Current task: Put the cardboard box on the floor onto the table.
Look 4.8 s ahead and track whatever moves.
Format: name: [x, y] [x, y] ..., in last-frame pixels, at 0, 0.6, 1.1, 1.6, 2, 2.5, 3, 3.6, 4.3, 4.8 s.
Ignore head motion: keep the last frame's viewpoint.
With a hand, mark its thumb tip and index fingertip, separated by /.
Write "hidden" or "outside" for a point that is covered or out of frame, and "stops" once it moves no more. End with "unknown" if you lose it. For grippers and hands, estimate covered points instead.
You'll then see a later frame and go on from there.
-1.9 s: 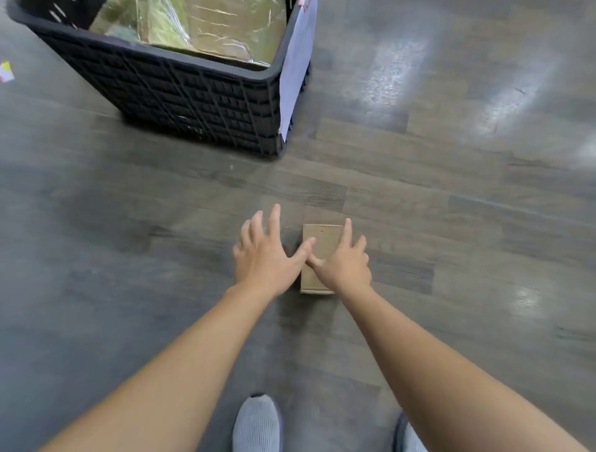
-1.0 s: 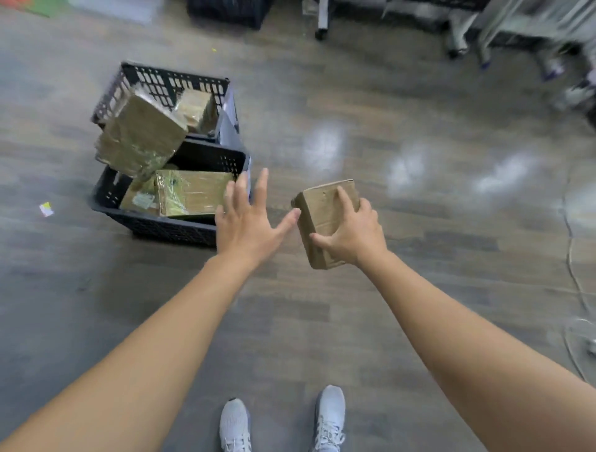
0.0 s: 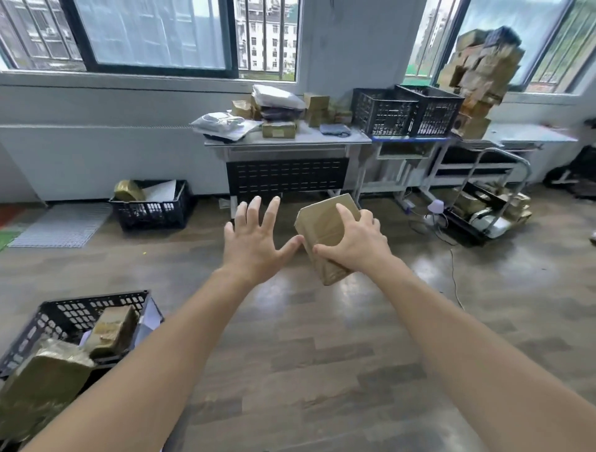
small plain cardboard box: [329, 238] [330, 144] [346, 105] [342, 90] [347, 86] [351, 83] [344, 86] [346, 84] stops
left hand: [298, 234]/[273, 194] [309, 142]/[296, 122] [330, 108]/[319, 94] [330, 94]/[322, 85] [335, 92]/[329, 83] [339, 92]/[332, 86] [337, 99]/[331, 95] [342, 100]/[335, 95] [339, 107]/[331, 103] [340, 122]/[330, 116]
right hand: [314, 247]/[341, 202] [321, 157]/[341, 135] [337, 118]/[351, 102] [338, 104]/[349, 91] [342, 99]/[352, 90] [346, 97]/[352, 91] [341, 99]/[348, 96] [340, 97]/[346, 97] [343, 98]/[346, 96] [343, 117]/[348, 116]

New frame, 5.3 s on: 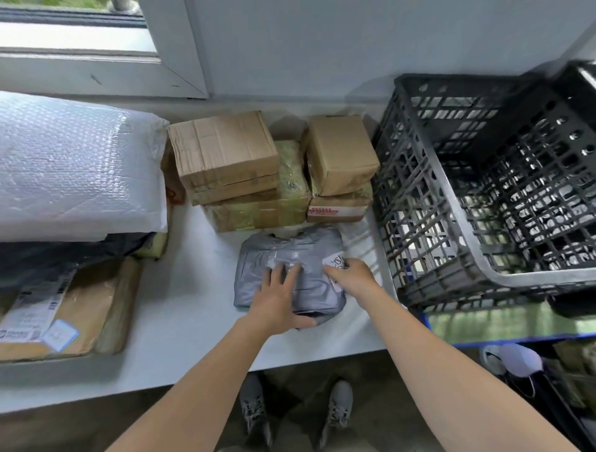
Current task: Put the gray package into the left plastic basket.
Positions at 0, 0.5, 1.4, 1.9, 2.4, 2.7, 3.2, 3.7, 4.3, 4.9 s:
gray plastic package: [291, 273] [294, 251] [324, 256] [312, 199] [284, 66] outside hidden hidden hidden outside
left hand: [316, 319]/[297, 261] [294, 269]/[302, 244] [273, 209]/[278, 214] [259, 188]/[267, 176] [267, 152]/[252, 123] [253, 56]/[234, 29] outside unknown
right hand: [323, 266]/[330, 271] [324, 225]/[322, 239] [324, 200]/[324, 189] [283, 147]/[303, 90] [321, 86]/[372, 23] outside outside outside outside outside

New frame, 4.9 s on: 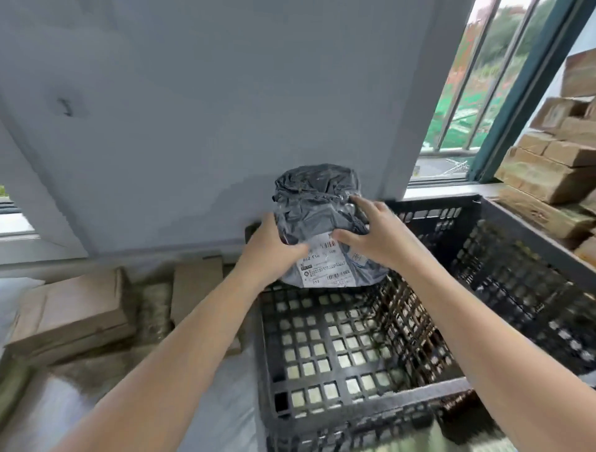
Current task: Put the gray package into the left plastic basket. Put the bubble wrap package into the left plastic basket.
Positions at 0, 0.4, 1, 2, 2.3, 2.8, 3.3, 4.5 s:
gray plastic package: [324, 226] [323, 271] [300, 311] [306, 328] stops
bubble wrap package: [11, 303] [11, 303] [11, 303] [11, 303] [11, 303] [11, 303] outside outside
left hand: [314, 242]/[299, 227] [320, 307]/[295, 254] [300, 349]/[288, 300] [302, 273]/[282, 234] [223, 268]/[191, 223] outside outside outside
right hand: [330, 233]/[351, 192] [323, 284]/[330, 249] [307, 334]/[302, 295] [310, 270]/[312, 238] [245, 255]/[251, 212] outside outside outside

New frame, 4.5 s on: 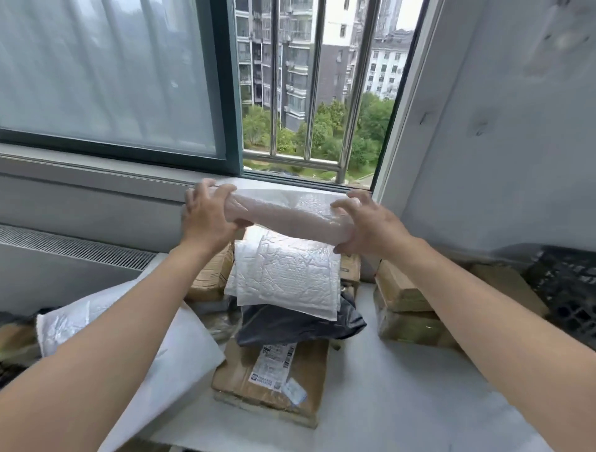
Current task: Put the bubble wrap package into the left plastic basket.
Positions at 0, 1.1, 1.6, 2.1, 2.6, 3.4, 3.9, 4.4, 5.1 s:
bubble wrap package: [284, 212] [306, 257] [286, 236] [290, 238] [315, 245] [301, 280] [282, 274] [226, 260] [210, 258]
creased taped cardboard box: [405, 286] [405, 286] [405, 286] [405, 286] [405, 286] [405, 286] [418, 274] [340, 251] [310, 256]
left hand: [252, 218]/[231, 189] [275, 235]/[252, 221] [251, 225]/[248, 228] [239, 234]/[247, 234] [253, 250]/[244, 255] [306, 282]/[300, 274] [290, 278]/[285, 272] [208, 267]/[203, 259] [173, 265]/[177, 252]
right hand: [333, 251]/[331, 206] [368, 211]/[369, 215] [366, 225]/[387, 200] [357, 243]/[389, 245] [361, 241]/[363, 245] [406, 312]/[400, 265] [409, 280]/[388, 273] [338, 267]/[324, 258] [312, 280]/[317, 251]

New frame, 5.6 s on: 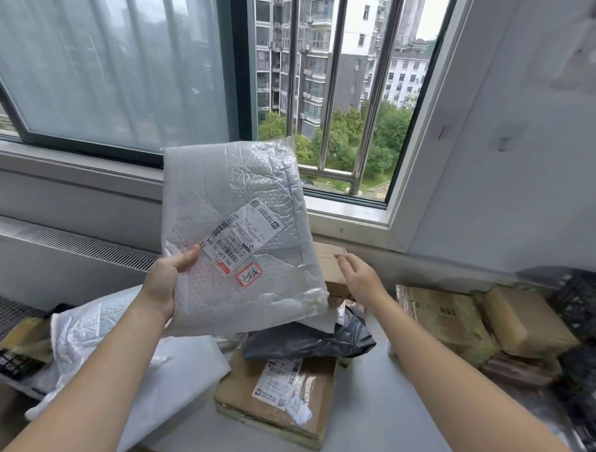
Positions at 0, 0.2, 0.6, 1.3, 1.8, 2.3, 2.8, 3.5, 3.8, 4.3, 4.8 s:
bubble wrap package: [242, 238] [269, 238] [313, 242] [400, 242] [445, 268] [529, 309] [524, 296] outside outside outside outside
creased taped cardboard box: [331, 268] [352, 284] stops
left hand: [204, 250]/[213, 238] [230, 249]/[234, 238] [285, 260]/[271, 248] [365, 260]/[323, 218] [405, 255]/[400, 210] [467, 265]/[485, 216] [438, 252]/[382, 205] [480, 262]/[449, 206] [499, 262]/[466, 205] [595, 271]/[546, 195] outside
right hand: [339, 256]/[332, 256] [337, 229]/[329, 235] [351, 236]/[353, 241] [431, 244]/[431, 249] [466, 247]/[510, 213] [484, 262]/[483, 206] [526, 240]/[527, 222] [594, 250]/[590, 212] outside outside outside

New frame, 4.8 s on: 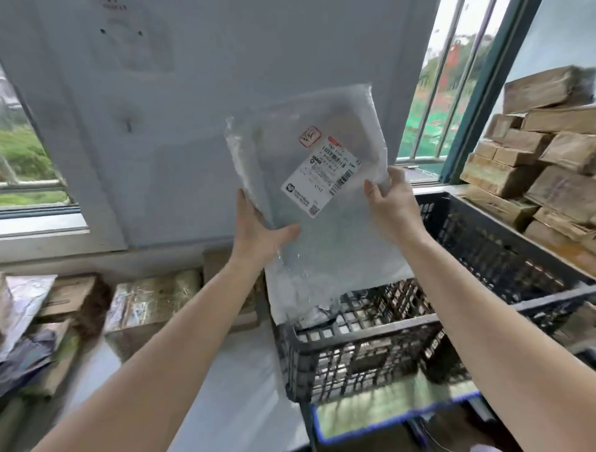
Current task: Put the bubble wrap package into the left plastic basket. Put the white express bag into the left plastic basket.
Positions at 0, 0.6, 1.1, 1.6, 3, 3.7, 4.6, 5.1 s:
bubble wrap package: [319, 200] [353, 271] [337, 294] [333, 299] [326, 296] [326, 296] hidden hidden
creased taped cardboard box: outside outside outside outside outside outside outside [28, 296]
left hand: [300, 227]/[264, 187] [340, 273]/[298, 242] [325, 302]/[289, 273] [330, 317]/[305, 278] [319, 261]/[297, 232] [112, 326]/[79, 285] outside outside
right hand: [368, 179]/[384, 168] [363, 265]/[375, 256] [340, 296]/[350, 281] [331, 306]/[324, 272] [318, 255]/[318, 231] [137, 304]/[145, 260] outside outside/[34, 265]

